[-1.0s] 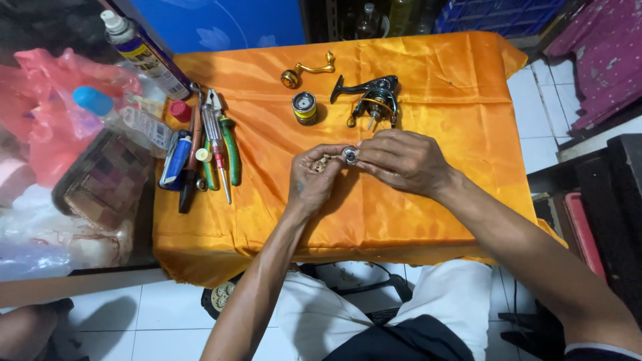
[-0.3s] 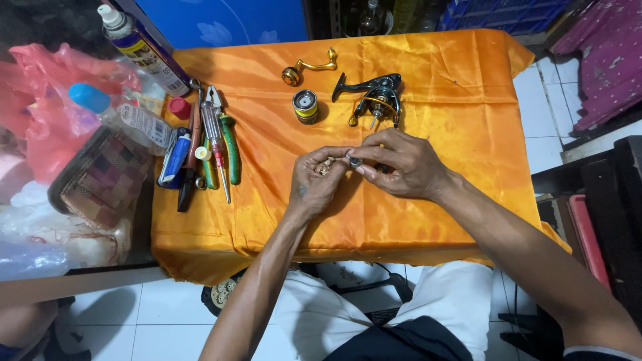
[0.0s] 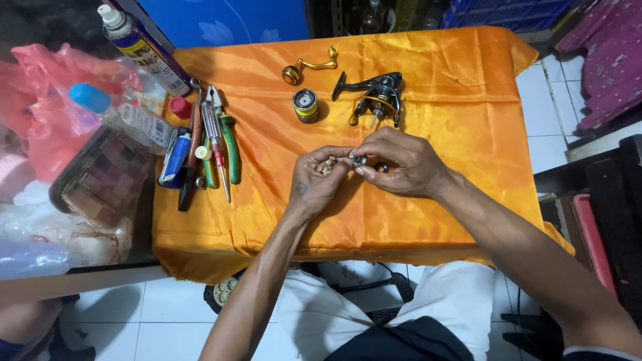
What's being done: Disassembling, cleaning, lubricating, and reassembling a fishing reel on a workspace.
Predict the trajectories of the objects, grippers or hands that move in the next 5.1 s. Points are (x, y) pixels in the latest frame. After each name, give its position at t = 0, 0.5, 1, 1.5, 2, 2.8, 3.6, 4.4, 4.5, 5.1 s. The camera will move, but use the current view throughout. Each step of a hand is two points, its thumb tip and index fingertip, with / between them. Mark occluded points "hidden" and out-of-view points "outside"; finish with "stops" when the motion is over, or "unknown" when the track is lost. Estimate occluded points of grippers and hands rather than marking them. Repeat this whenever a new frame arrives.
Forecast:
screwdriver with clear and red handle: (217, 148) (217, 148) (217, 148) (217, 148) (217, 148) (217, 148) (212, 150) (230, 144) (233, 140) (236, 140)
right hand: (361, 168)/(353, 154) (367, 171)/(355, 165) (362, 169)/(361, 164) (362, 172)/(356, 159) (365, 171)/(357, 166) (318, 177)/(313, 156) (207, 156)/(222, 169) (223, 145)/(235, 154) (229, 139)/(235, 151) (232, 140)/(238, 168)

